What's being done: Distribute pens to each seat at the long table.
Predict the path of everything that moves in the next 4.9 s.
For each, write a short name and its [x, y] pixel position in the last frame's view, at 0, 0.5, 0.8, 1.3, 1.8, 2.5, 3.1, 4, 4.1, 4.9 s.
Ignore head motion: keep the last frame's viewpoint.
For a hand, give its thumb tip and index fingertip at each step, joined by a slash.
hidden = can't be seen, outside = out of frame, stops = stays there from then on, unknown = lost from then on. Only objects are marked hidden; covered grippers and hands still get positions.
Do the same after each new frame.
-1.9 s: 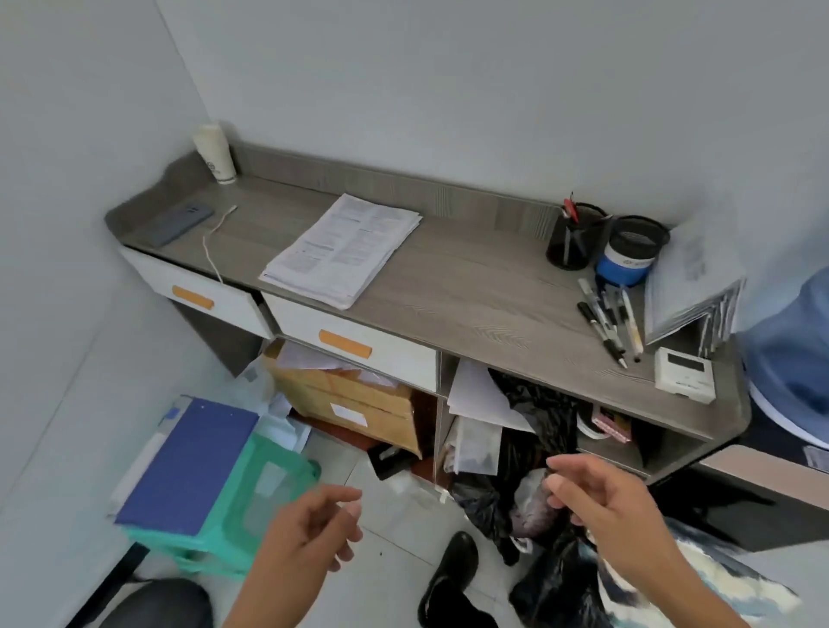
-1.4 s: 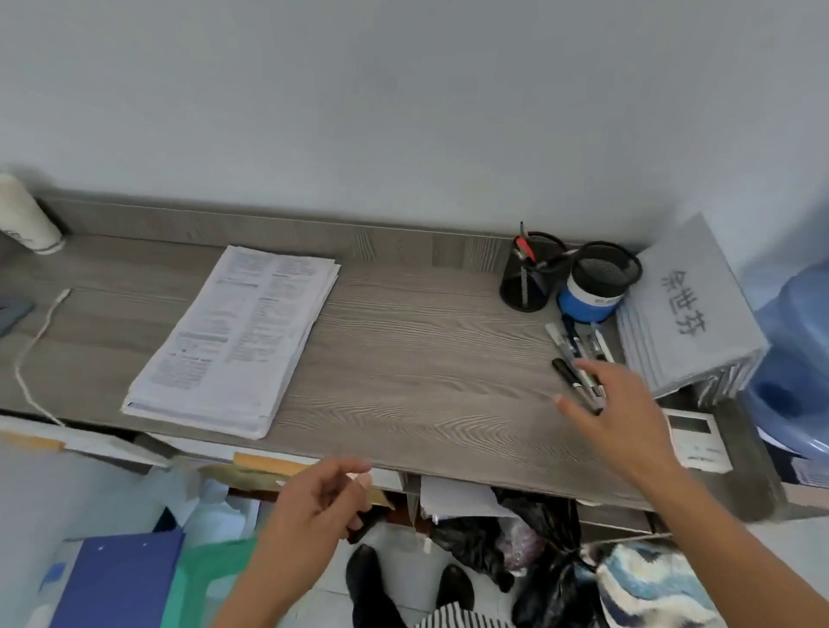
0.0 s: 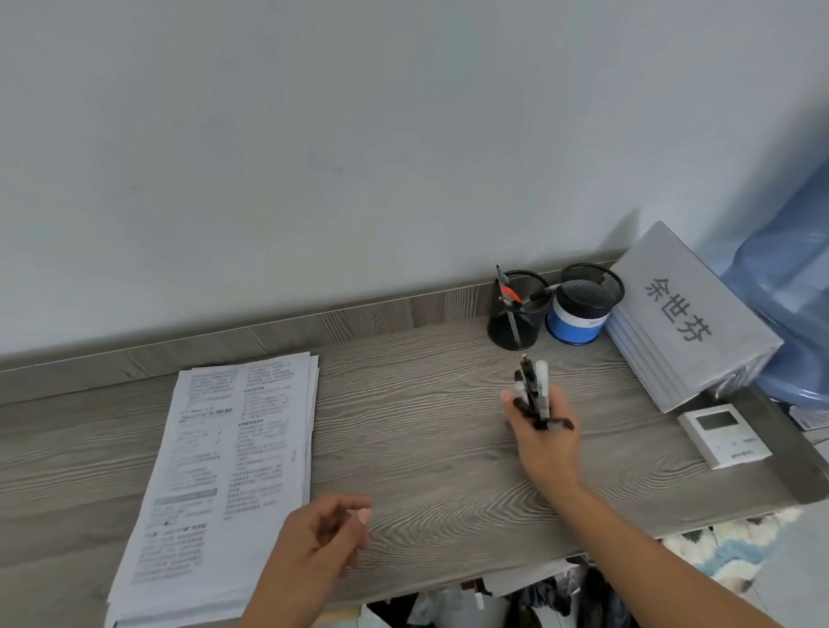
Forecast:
bunch of pens: [535, 392] [475, 395] [431, 434] [402, 459] [335, 489] outside hidden hidden hidden hidden
left hand: [363, 516]/[373, 511] [461, 416]/[423, 374] [428, 395]/[424, 386] [374, 419]/[373, 429] [286, 451]/[280, 446] outside unknown
right hand: [505, 394]/[517, 406] [485, 412]/[497, 408] [441, 469]/[455, 454] [394, 510]/[410, 485] [328, 562]/[349, 539] outside unknown

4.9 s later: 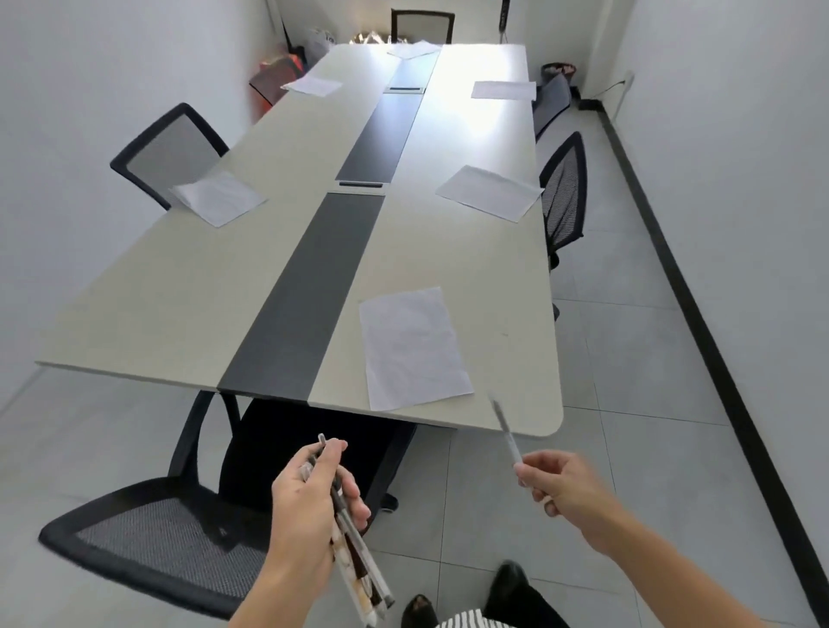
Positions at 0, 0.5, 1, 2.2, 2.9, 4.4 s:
bunch of pens: [347, 533] [363, 394] [368, 360] [671, 321] [695, 196] [569, 132]
clear-capped white pen: [506, 434] [464, 312] [454, 315] [460, 320] stops
black-capped clear pen: hidden hidden hidden [700, 310] [732, 185] [513, 138]
left hand: [337, 439]/[350, 447] [341, 335]/[348, 344] [345, 306]/[352, 319] [682, 279]/[670, 289] [723, 177]/[708, 170] [541, 120]/[537, 119]
right hand: [516, 472]/[515, 477] [469, 324]/[473, 325] [466, 320]/[473, 319] [725, 333]/[714, 333] [756, 207]/[758, 207] [524, 142]/[527, 145]

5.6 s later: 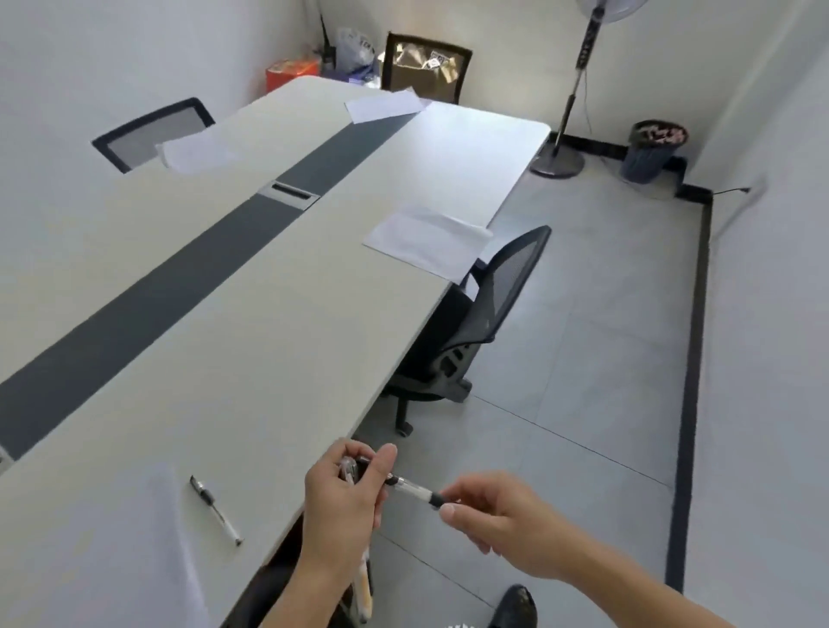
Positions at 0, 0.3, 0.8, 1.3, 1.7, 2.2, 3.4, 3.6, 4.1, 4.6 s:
bunch of pens: [358, 537] [510, 458] [526, 294] [528, 203] [544, 181] [495, 199] [599, 99] [601, 90] [567, 63] [540, 38]
black and white click pen: [414, 489] [568, 420] [630, 281] [602, 199] [541, 159] [461, 184] [457, 201] stops
white pen with orange pattern: hidden hidden hidden hidden hidden hidden [600, 90] [622, 88] [609, 53] [563, 35]
left hand: [392, 445]/[376, 467] [538, 382]/[530, 389] [539, 250]/[539, 258] [526, 172]/[529, 176] [520, 156]/[522, 161] [457, 180]/[463, 181] [584, 77]/[585, 83] [588, 67]/[588, 74] [561, 48]/[562, 52] [528, 26]/[529, 30]
right hand: [438, 506]/[436, 515] [606, 450]/[607, 473] [650, 299]/[656, 318] [620, 207]/[627, 220] [558, 162]/[567, 173] [474, 181]/[476, 188] [615, 90]/[614, 102] [638, 92]/[640, 100] [621, 57]/[622, 62] [576, 36]/[580, 41]

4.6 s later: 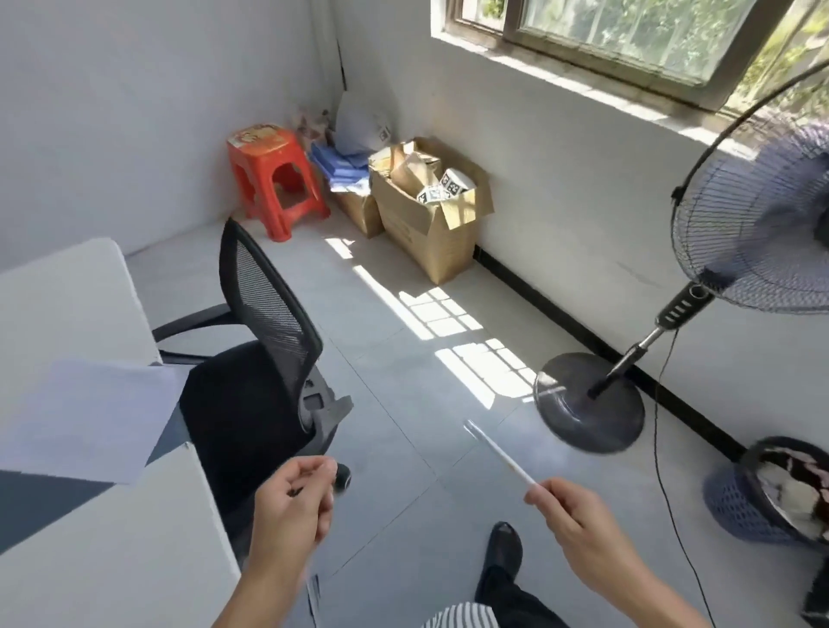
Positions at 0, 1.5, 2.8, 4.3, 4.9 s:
bunch of pens: [311, 576] [217, 222] [142, 302] hidden hidden
white pen with orange pattern: [501, 454] [220, 215] [91, 356] hidden hidden
black-capped white pen: hidden hidden hidden [76, 114] outside
clear pen with black cap and grip: hidden hidden hidden [47, 145] outside
left hand: [335, 465]/[340, 475] [164, 210]/[172, 212] [66, 343]/[74, 326] [15, 140]/[14, 136] outside
right hand: [530, 490]/[533, 518] [225, 164]/[238, 170] [90, 296]/[96, 302] [98, 111]/[101, 115] outside

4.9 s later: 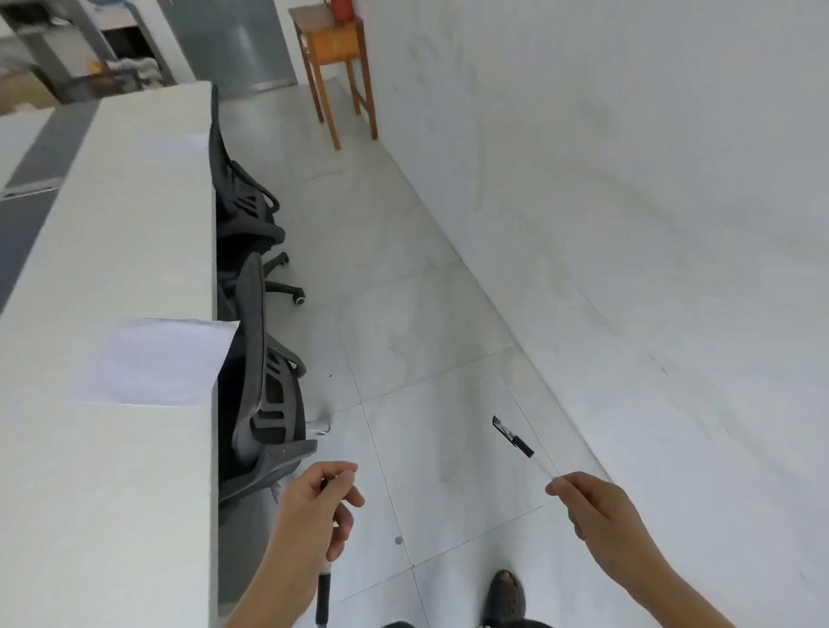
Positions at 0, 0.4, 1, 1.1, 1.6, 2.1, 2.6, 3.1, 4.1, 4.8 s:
black-capped white pen: [525, 449] [402, 315] [265, 241] [244, 238] [141, 277] [151, 317] [158, 318] [158, 318] hidden hidden
clear pen with black cap and grip: [325, 559] [283, 463] [178, 346] [170, 347] [168, 310] [156, 336] [136, 266] [261, 169] [286, 74] [208, 62]
left hand: [350, 478]/[360, 473] [280, 402]/[288, 400] [160, 304]/[170, 303] [147, 311]/[154, 308] [127, 303]/[132, 298] [104, 345]/[110, 337] [89, 269]/[101, 268] [238, 175]/[240, 173] [238, 98]/[239, 97] [205, 79]/[206, 79]
right hand: [556, 486]/[547, 507] [427, 326]/[435, 340] [288, 239]/[293, 247] [264, 234]/[270, 242] [152, 261]/[160, 271] [172, 305]/[177, 303] [167, 243]/[174, 251] [272, 162]/[276, 169] [297, 77]/[296, 82] [218, 59]/[228, 63]

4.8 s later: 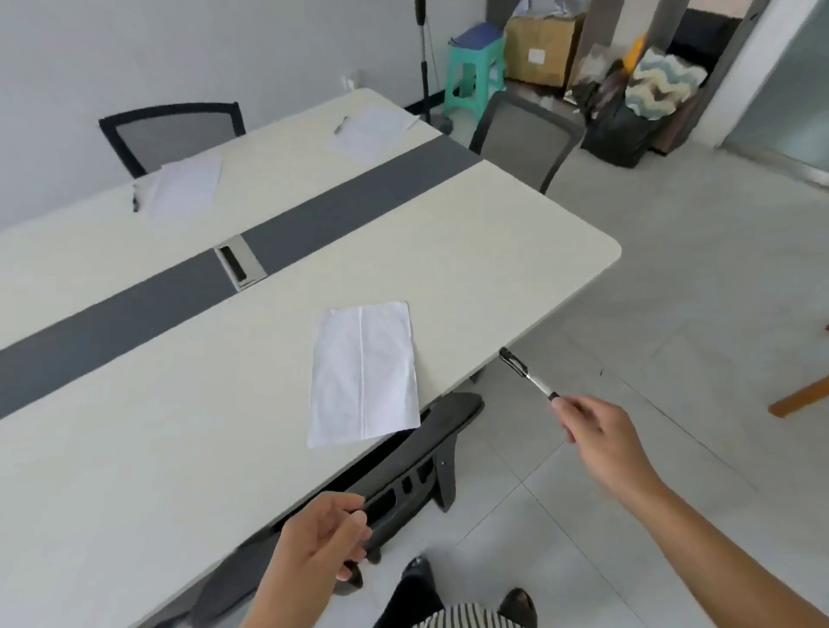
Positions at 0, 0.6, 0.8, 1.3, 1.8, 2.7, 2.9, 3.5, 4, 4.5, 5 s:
clear pen with black cap and grip: [534, 379] [416, 334] [417, 335] [426, 335] [426, 335] hidden hidden hidden hidden hidden hidden
left hand: [358, 519]/[365, 513] [287, 441]/[291, 439] [288, 438]/[290, 437] [388, 361]/[392, 362] [601, 331]/[600, 332] [749, 163]/[758, 161] [743, 127]/[749, 125] [695, 61]/[697, 59] [626, 4]/[627, 5] outside outside
right hand: [556, 403]/[565, 432] [427, 341]/[433, 347] [426, 345]/[435, 349] [501, 347]/[502, 359] [725, 398]/[719, 396] outside outside [774, 44]/[771, 43] outside outside outside

